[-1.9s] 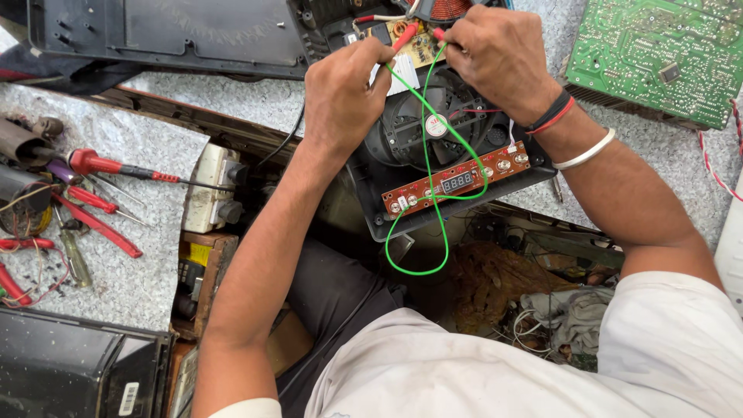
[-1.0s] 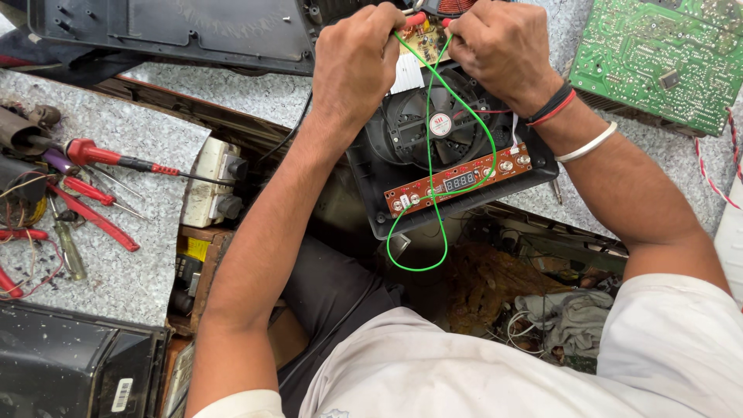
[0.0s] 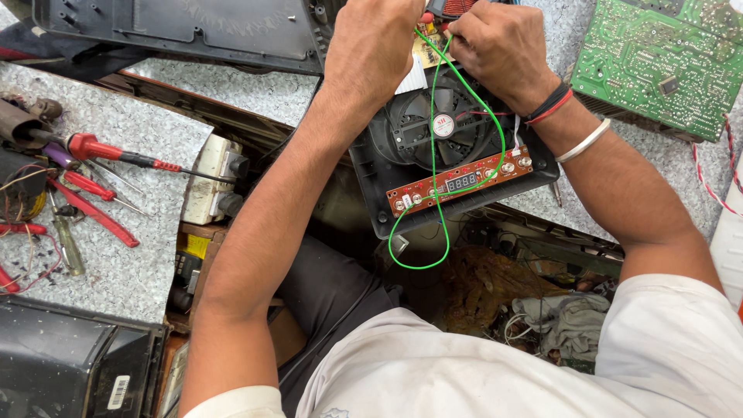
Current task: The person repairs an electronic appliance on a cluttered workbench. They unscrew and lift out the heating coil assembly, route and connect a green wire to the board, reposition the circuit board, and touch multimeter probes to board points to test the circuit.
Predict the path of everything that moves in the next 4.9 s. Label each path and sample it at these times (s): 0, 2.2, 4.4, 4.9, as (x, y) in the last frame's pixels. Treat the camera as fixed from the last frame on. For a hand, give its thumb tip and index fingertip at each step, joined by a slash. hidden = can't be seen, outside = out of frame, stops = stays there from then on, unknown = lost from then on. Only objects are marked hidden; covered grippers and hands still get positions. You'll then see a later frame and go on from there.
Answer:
green test wire with red probes: (435, 186) (437, 184) (468, 182) (470, 177)
left hand: (401, 27)/(412, 8) (425, 8)/outside unknown

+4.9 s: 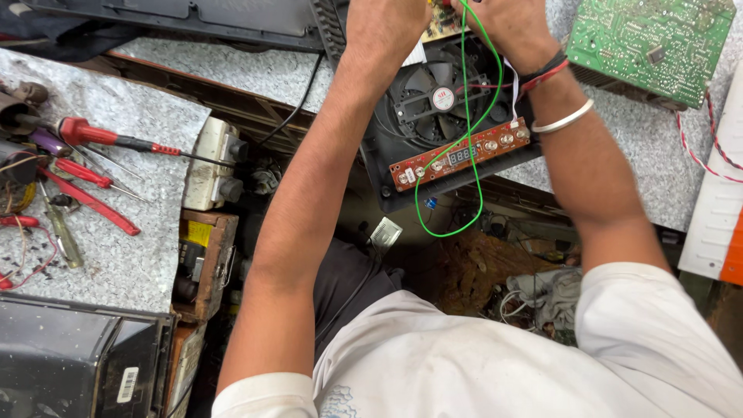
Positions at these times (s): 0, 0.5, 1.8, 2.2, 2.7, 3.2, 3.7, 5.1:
green test wire with red probes: (470, 153) (476, 149) (498, 99) (500, 100) (496, 109) (507, 107) (372, 258) (270, 316)

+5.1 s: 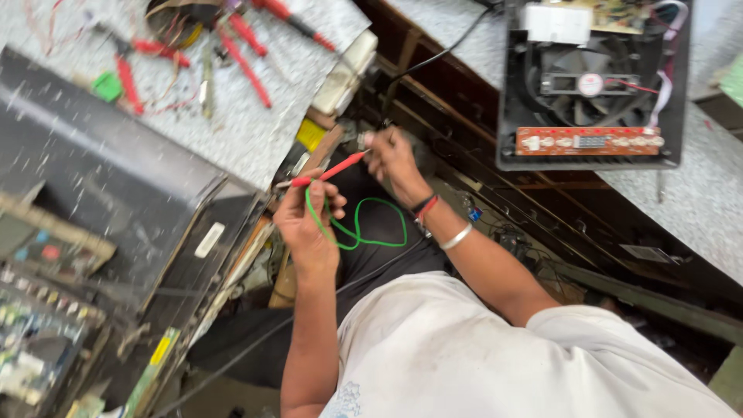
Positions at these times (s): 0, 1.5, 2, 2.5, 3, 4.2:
green test wire with red probes: (354, 232) (562, 141) outside outside stops
open black induction cooker base: (592, 72) (592, 72) (592, 72) (588, 71) (549, 101) (232, 121)
left hand: (316, 182)/(320, 171) (502, 125)/(517, 91) (485, 67)/(448, 49) (505, 77)/(498, 67) (438, 136)/(444, 113) (206, 196)/(193, 180)
right hand: (372, 136)/(376, 143) (548, 177)/(529, 161) (739, 80)/outside (674, 71)/(682, 66) (656, 125)/(653, 116) (327, 18)/(321, 15)

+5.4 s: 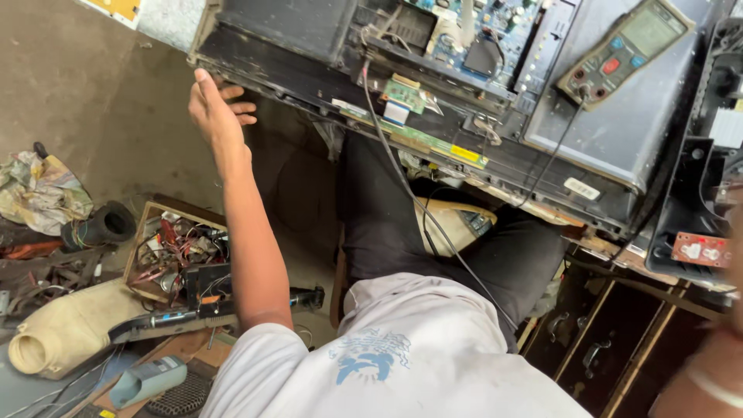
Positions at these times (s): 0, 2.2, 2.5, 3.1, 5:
open black induction cooker base: (711, 174) outside outside outside outside
black flat TV with exposed circuit board: (447, 75) (432, 41) (484, 50) stops
left hand: (195, 74)/(221, 80) (283, 94)/(268, 89) (615, 232)/(617, 222) (628, 252)/(639, 224) (689, 204)/(716, 159)
right hand: (645, 215)/(681, 179) outside outside outside outside

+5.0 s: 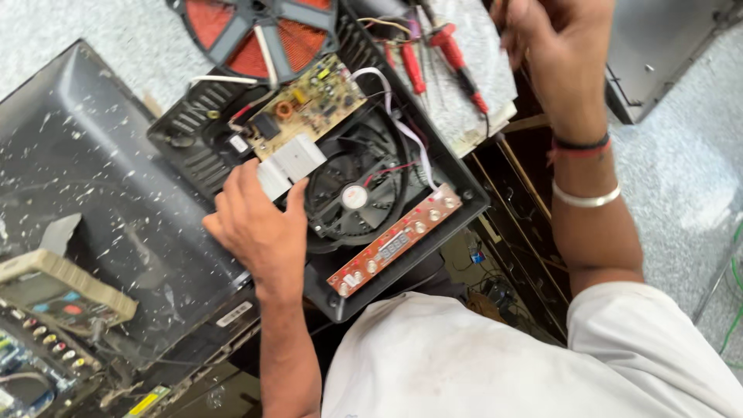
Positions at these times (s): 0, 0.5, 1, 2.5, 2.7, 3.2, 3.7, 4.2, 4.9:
blue-handled screwdriver: (711, 296) (711, 296) hidden hidden hidden hidden (142, 96) (165, 96) (135, 123)
left hand: (303, 184)/(255, 160) (300, 183)/(249, 161) (305, 179)/(250, 159) (282, 154)/(242, 138) (290, 157)/(246, 129) (290, 157)/(248, 125) (289, 154)/(249, 123) (259, 151)/(226, 118) (246, 93)/(215, 95)
right hand: (503, 16)/(493, 21) (604, 61)/(612, 48) (716, 212)/(722, 213) unknown

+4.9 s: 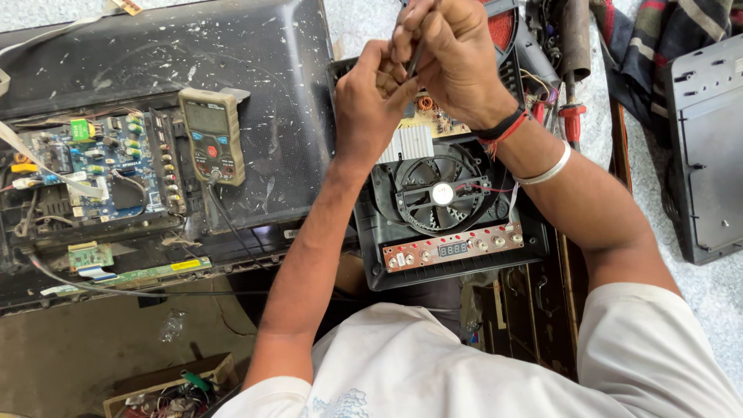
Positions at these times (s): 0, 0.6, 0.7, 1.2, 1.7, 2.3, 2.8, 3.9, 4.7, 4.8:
blue-handled screwdriver: (420, 41) (423, 41) (425, 43) (419, 41) (500, 71) (544, 93) (538, 92) (585, 69) (573, 70) (572, 73)
left hand: (420, 79)/(399, 69) (391, 117)/(389, 104) (391, 116)/(388, 104) (391, 116)/(389, 102) (394, 107)/(392, 102) (443, 134)/(442, 125) (443, 133)/(441, 124) (461, 112)/(474, 113) (482, 118)/(492, 110) (483, 118)/(493, 110)
right hand: (435, 23)/(412, 28) (447, 23)/(408, 27) (440, 40)/(412, 32) (449, 9)/(419, 29) outside/(548, 37) (644, 49)/(607, 71) (640, 50)/(606, 66) (625, 54)/(577, 70) (627, 47)/(582, 59) (627, 47)/(581, 60)

